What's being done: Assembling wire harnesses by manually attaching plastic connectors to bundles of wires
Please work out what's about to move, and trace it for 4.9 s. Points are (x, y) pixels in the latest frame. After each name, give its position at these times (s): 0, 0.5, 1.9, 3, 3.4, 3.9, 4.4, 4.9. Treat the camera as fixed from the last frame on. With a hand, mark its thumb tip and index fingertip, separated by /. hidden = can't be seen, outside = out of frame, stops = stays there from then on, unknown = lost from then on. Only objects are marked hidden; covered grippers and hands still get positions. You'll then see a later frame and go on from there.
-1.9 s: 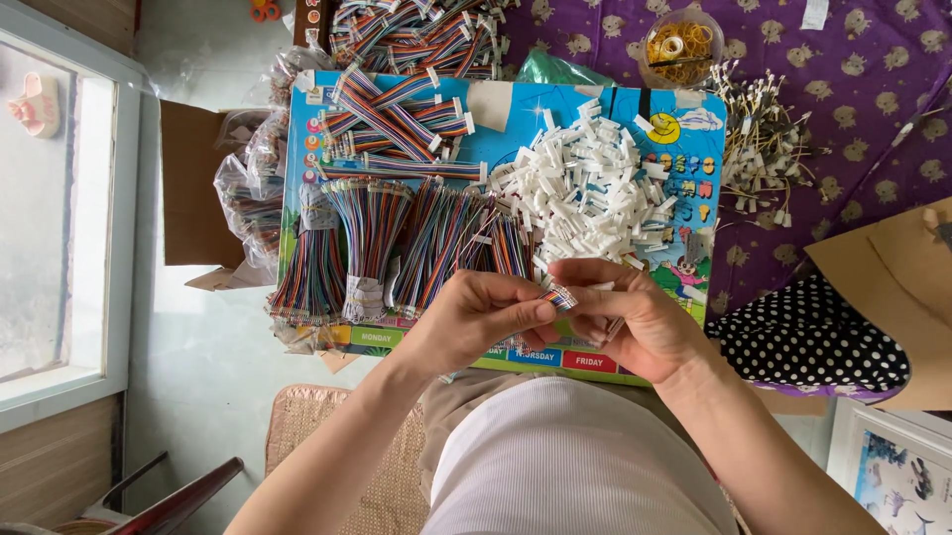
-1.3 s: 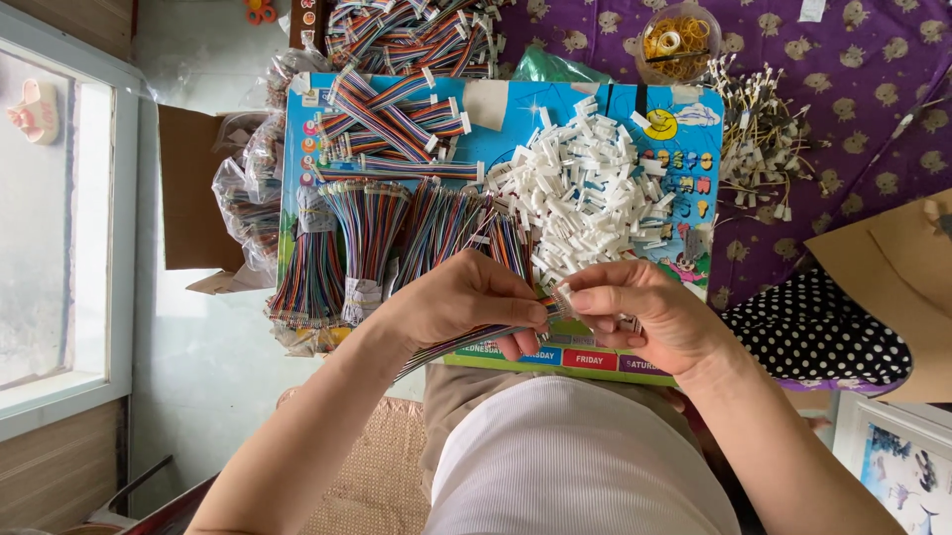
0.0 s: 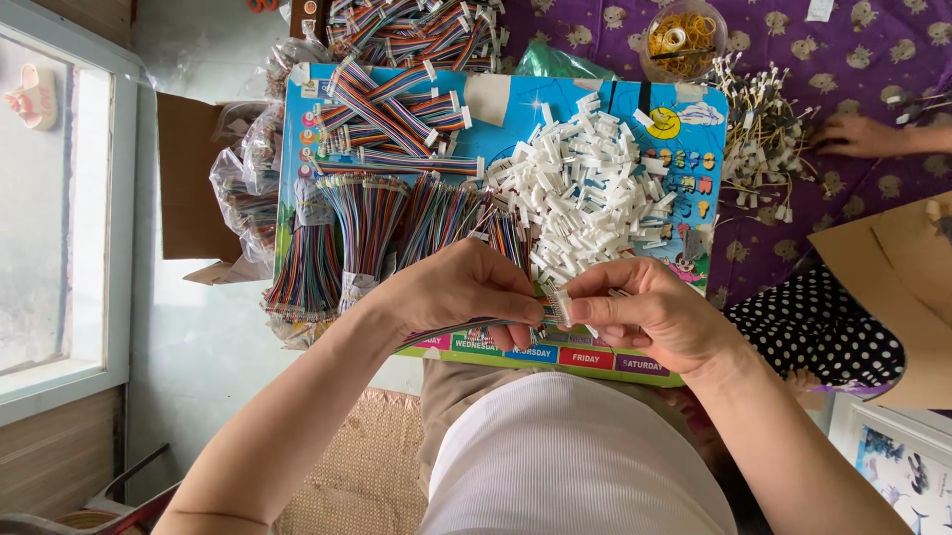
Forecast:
multicolored ribbon cable: (469, 325) (475, 310) (488, 322) (497, 305) (495, 304) (497, 297) (489, 288) (462, 271)
white plastic connector: (562, 306) (561, 291) (560, 301) (573, 291) (564, 293) (568, 288) (561, 283) (565, 278)
left hand: (541, 321)/(539, 326) (544, 305)/(541, 323) (538, 285)/(538, 311) (535, 286)/(531, 307) (537, 302)/(536, 330) (539, 298)/(535, 328) (535, 287)/(522, 307) (540, 288)/(530, 292)
right hand: (576, 313)/(562, 304) (561, 294)/(553, 286) (565, 305)/(550, 295) (568, 299)/(559, 288) (562, 306)/(552, 297) (563, 298)/(554, 287) (560, 296)/(549, 282) (564, 285)/(552, 273)

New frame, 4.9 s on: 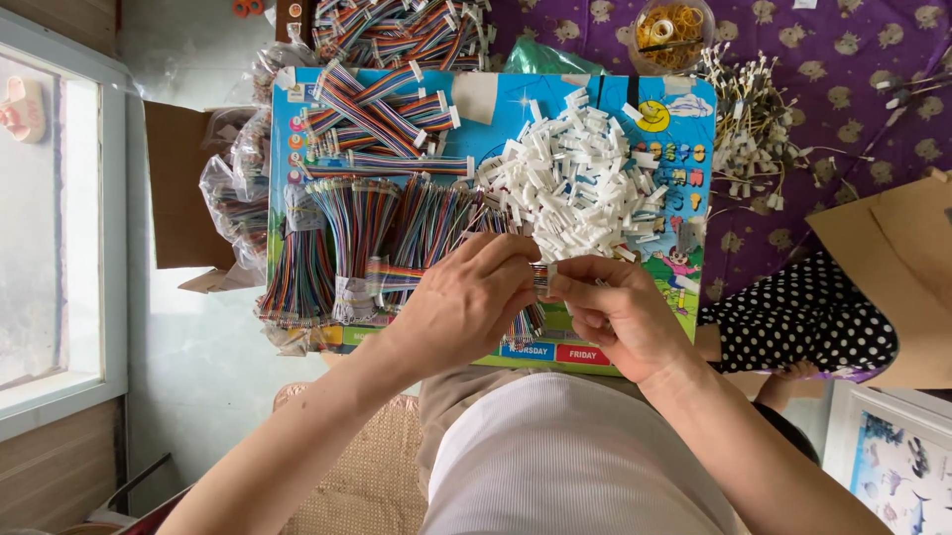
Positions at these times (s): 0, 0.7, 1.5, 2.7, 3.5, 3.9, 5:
multicolored ribbon cable: (446, 278) (377, 140) stops
white plastic connector: (552, 279) (437, 154) stops
multicolored ribbon cable: hidden hidden (459, 255) (510, 325) (513, 339) (511, 339) (493, 352)
left hand: (532, 288)/(522, 292) (429, 152)/(440, 146) (469, 310)/(462, 316) (551, 278)/(549, 294) (556, 300)/(543, 326) (553, 298)/(545, 324) (564, 290)/(557, 311)
right hand: (557, 284)/(545, 272) (609, 249)/(587, 257) (491, 328)/(479, 342) (572, 260)/(559, 287) (568, 259)/(551, 263) (571, 270)/(550, 263) (567, 259)/(557, 253)

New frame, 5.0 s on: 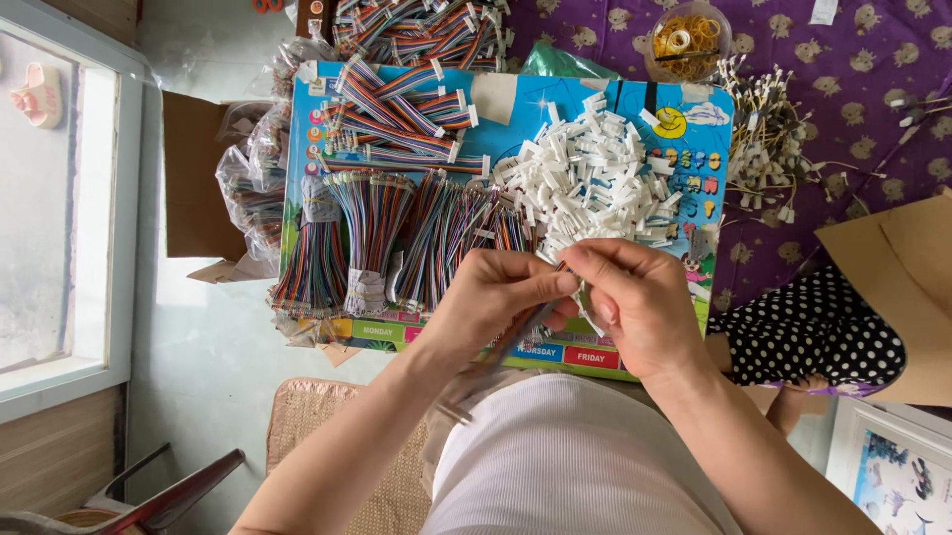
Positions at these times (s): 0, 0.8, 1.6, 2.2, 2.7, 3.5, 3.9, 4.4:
multicolored ribbon cable: (503, 345) (498, 346) (472, 333) (476, 328) (479, 325) (476, 323) stops
left hand: (577, 285)/(568, 306) (558, 328)/(560, 332) (548, 323)/(553, 322) (551, 318)/(555, 320) (554, 314)/(552, 318) (546, 319)/(545, 321) (546, 326)/(545, 325) (546, 318)/(550, 320)
right hand: (579, 256)/(569, 250) (572, 295)/(564, 279) (583, 303)/(561, 285) (584, 298)/(564, 280) (583, 297)/(565, 280) (575, 306)/(558, 289) (574, 313)/(559, 294) (576, 306)/(554, 291)

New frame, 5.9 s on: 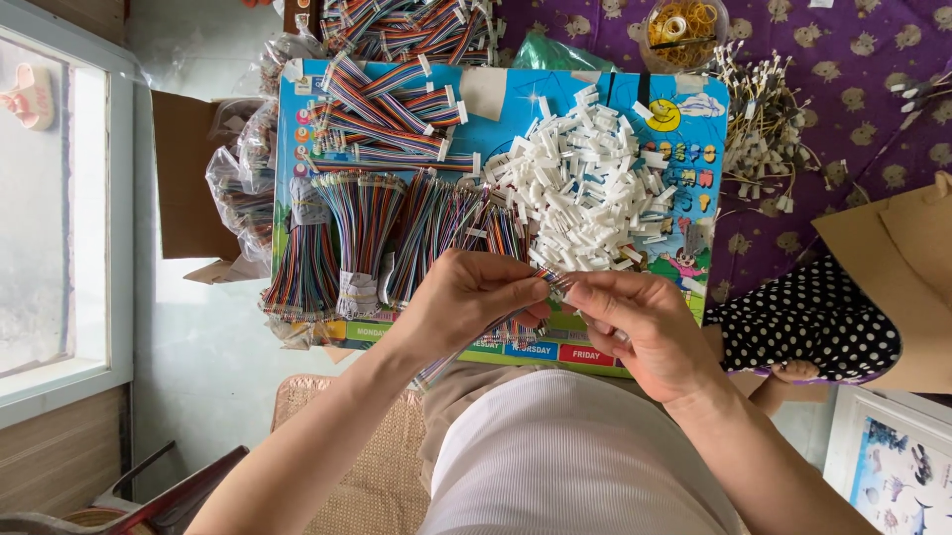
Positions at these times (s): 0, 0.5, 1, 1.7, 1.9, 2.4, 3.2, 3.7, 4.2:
white plastic connector: (567, 291) (578, 295) (563, 305) (566, 303) (567, 304) (566, 309) (563, 317) (560, 314) (566, 328)
left hand: (544, 289)/(551, 293) (549, 298)/(555, 302) (547, 302)/(555, 301) (553, 323)/(558, 326) (550, 322)/(556, 327) (546, 339)/(546, 338) (545, 333)/(550, 331) (544, 333)/(548, 333) (547, 339)/(538, 354)
right hand: (580, 293)/(560, 282) (588, 283)/(564, 269) (565, 291)/(549, 276) (567, 286)/(547, 268) (568, 309)/(548, 297) (582, 315)/(560, 297) (578, 322)/(559, 303) (566, 320)/(553, 305) (576, 335)/(558, 320)

